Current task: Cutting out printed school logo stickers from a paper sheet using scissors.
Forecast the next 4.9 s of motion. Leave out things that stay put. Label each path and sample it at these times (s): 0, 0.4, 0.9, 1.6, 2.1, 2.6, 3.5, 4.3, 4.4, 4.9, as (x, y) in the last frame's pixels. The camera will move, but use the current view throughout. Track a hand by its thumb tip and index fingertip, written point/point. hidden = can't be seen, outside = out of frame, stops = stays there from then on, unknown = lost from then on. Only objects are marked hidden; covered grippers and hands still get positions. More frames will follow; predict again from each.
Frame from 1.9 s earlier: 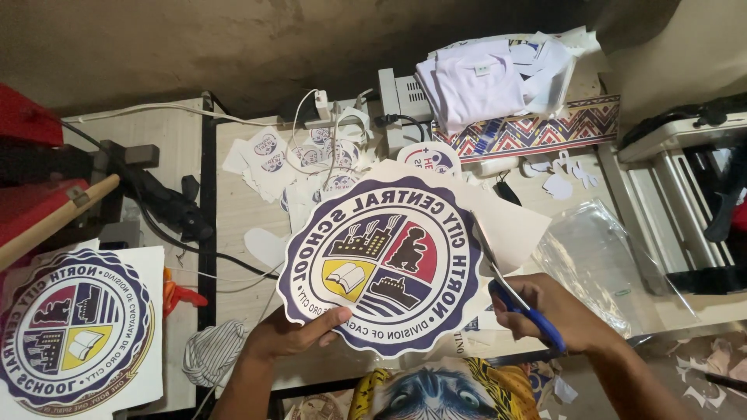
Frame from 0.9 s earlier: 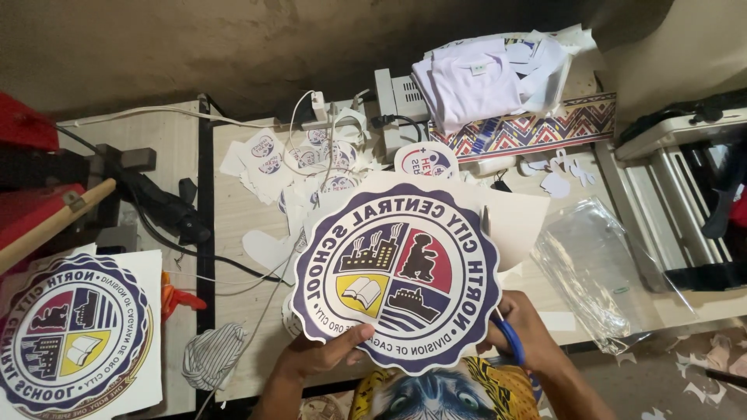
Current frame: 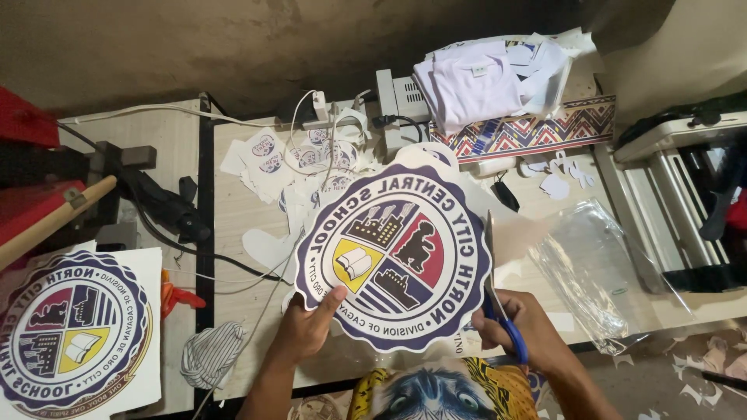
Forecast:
blue-handled scissors: (493, 292) (493, 285) (495, 286) (495, 290) (492, 289) (498, 300) (496, 287) (510, 289) (511, 289) (481, 289)
round school logo cutout: (389, 255) (391, 267) (379, 267) (383, 281) (387, 281) (397, 285) (381, 283) (368, 287) (369, 285) (373, 216)
left hand: (339, 289)/(347, 279) (339, 296)/(347, 286) (322, 291)/(331, 277) (325, 293)/(333, 279) (330, 296)/(340, 283) (344, 306)/(352, 291) (321, 297)/(330, 283) (305, 292)/(317, 274) (304, 288)/(313, 274) (321, 264)/(333, 233)
right hand: (475, 321)/(479, 324) (477, 318)/(470, 309) (495, 326)/(504, 328) (498, 340)/(503, 332) (487, 328)/(490, 325) (477, 324)/(467, 318) (496, 326)/(513, 330) (522, 327)/(534, 329) (525, 330)/(537, 330) (482, 325)/(491, 327)

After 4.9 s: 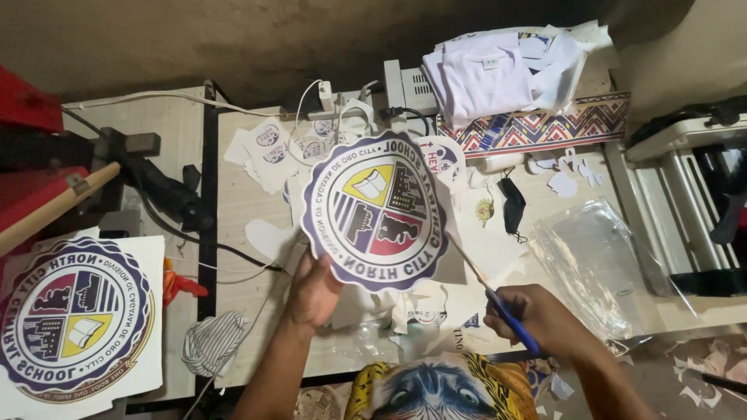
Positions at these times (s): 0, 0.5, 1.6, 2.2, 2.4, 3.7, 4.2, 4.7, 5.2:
blue-handled scissors: (486, 287) (501, 278) (498, 286) (495, 307) (493, 305) (495, 281) (509, 285) (502, 286) (495, 286)
round school logo cutout: (379, 211) (391, 231) (399, 257) (406, 257) (404, 255) (386, 259) (382, 264) (389, 274) (392, 274)
left hand: (326, 258)/(338, 227) (352, 271)/(360, 256) (354, 295)/(363, 285) (366, 300)/(375, 292) (365, 299)/(375, 296) (335, 286)/(346, 276) (327, 285)/(338, 269) (333, 292)/(343, 270) (338, 296)/(348, 282)
right hand: (486, 324)/(495, 325) (492, 312)/(497, 310) (487, 322)/(489, 322) (460, 305)/(459, 299) (459, 304)/(458, 295) (490, 318)/(492, 317) (518, 325)/(523, 325) (503, 332)/(505, 323) (488, 322)/(490, 324)

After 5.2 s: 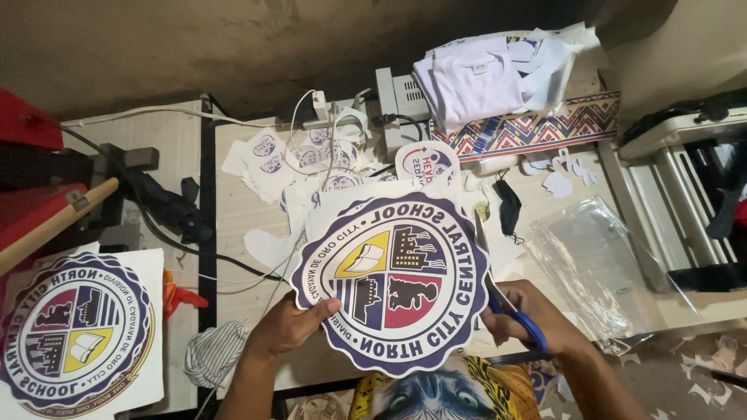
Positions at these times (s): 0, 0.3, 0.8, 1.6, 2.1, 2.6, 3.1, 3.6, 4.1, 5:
blue-handled scissors: (493, 286) (494, 300) (493, 297) (504, 291) (503, 280) (490, 253) (488, 238) (479, 246) (472, 252) (465, 287)
round school logo cutout: (390, 276) (392, 279) (389, 276) (376, 281) (371, 273) (406, 268) (388, 267) (74, 317) (63, 336) (63, 336)
left hand: (336, 301)/(346, 286) (342, 307)/(354, 291) (336, 303)/(345, 292) (320, 301)/(332, 290) (321, 295)/(334, 281) (373, 303)/(378, 286) (337, 291)/(345, 287) (149, 338)/(135, 333) (131, 334)/(137, 320) (329, 240)/(307, 235)
right hand: (486, 322)/(489, 324) (475, 319)/(469, 318) (477, 316)/(473, 319) (508, 327)/(515, 327) (500, 316)/(506, 316) (467, 284)/(469, 285) (466, 273)/(468, 269) unknown

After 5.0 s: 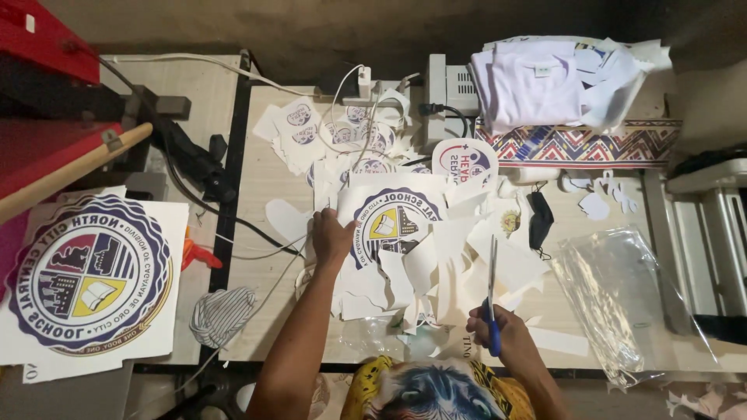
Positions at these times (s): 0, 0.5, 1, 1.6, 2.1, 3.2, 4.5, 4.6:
blue-handled scissors: (490, 297) (487, 299) (500, 296) (546, 270) (572, 255) (506, 290) stops
white sheet with school logo: (394, 230) (399, 231) (380, 191) (429, 209) (434, 218) (374, 201) (403, 232) (401, 224)
left hand: (356, 222)/(334, 213) (353, 222)/(345, 216) (311, 210)/(305, 201) (352, 280)/(356, 263) (374, 303)/(377, 270) (366, 267)/(370, 255) (388, 306)/(388, 276) (366, 292)/(374, 273)
right hand: (473, 319)/(471, 318) (468, 322)/(469, 321) (480, 319)/(479, 316) (514, 287)/(491, 284) (531, 277)/(534, 273) (488, 325)/(487, 307) (477, 317)/(483, 322) (483, 318)/(488, 321)

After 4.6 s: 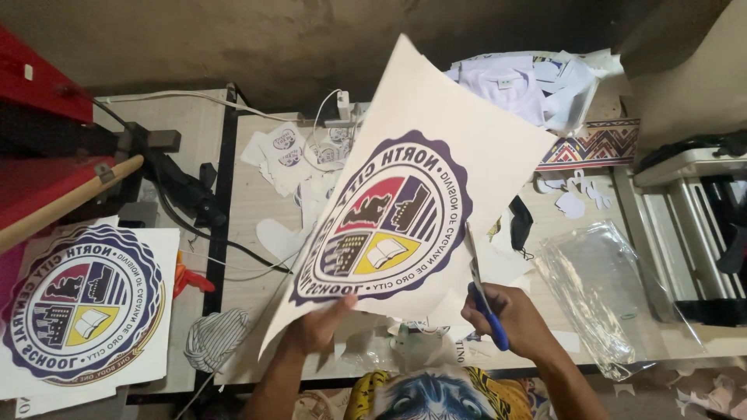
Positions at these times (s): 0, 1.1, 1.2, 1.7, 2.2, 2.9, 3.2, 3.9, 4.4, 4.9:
blue-handled scissors: (477, 281) (497, 299) (499, 302) (509, 224) (502, 288) (500, 287) (506, 288) (508, 289) (504, 286) (514, 300)
white sheet with school logo: (377, 229) (396, 242) (397, 244) (411, 248) (404, 239) (388, 233) (382, 237) (399, 254) (400, 254) (407, 258)
left hand: (347, 293)/(355, 276) (379, 308)/(388, 308) (383, 311)/(393, 310) (408, 317)/(418, 318) (391, 313)/(397, 295) (352, 297)/(360, 282) (345, 289)/(348, 268) (348, 299)/(355, 275) (354, 303)/(361, 280) (372, 315)/(376, 295)
right hand: (463, 312)/(468, 314) (463, 311)/(460, 296) (464, 310)/(460, 291) (461, 306)/(463, 283) (475, 300)/(472, 295) (485, 311)/(492, 320) (498, 322)/(507, 328) (501, 336)/(506, 329) (494, 325)/(493, 325) (475, 316)/(472, 304)

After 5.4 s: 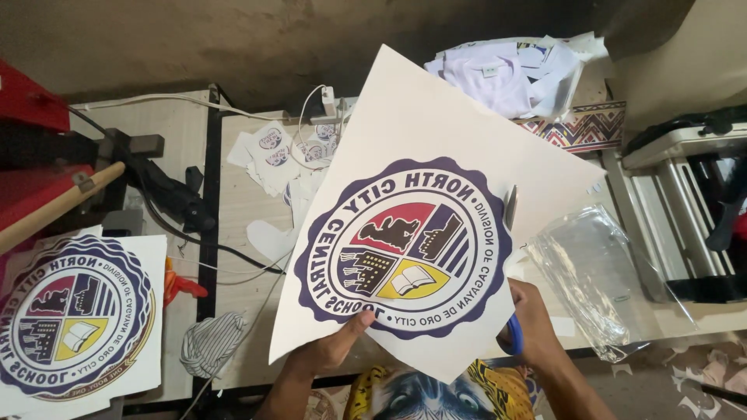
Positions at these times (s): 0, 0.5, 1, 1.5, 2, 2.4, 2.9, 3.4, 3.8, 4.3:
blue-handled scissors: (510, 299) (509, 282) (513, 282) (508, 287) (509, 281) (503, 288) (505, 295) (505, 286) (505, 281) (513, 283)
white sheet with school logo: (402, 257) (390, 243) (376, 239) (382, 250) (389, 253) (394, 258) (403, 257) (400, 264) (395, 263) (385, 269)
left hand: (368, 314)/(373, 292) (342, 293)/(349, 275) (320, 280)/(322, 257) (317, 286)/(327, 260) (327, 288)/(338, 262) (337, 299)/(342, 274) (349, 299)/(357, 280) (337, 299)/(348, 285) (330, 296)/(345, 276) (315, 288)/(329, 264)
right hand: (478, 300)/(477, 300) (492, 312)/(499, 318) (512, 322)/(522, 325) (507, 333)/(518, 331) (512, 330)/(515, 322) (494, 325)/(497, 328) (477, 312)/(473, 312) (482, 317)/(478, 309) (494, 316)/(498, 317) (522, 330)/(536, 326)

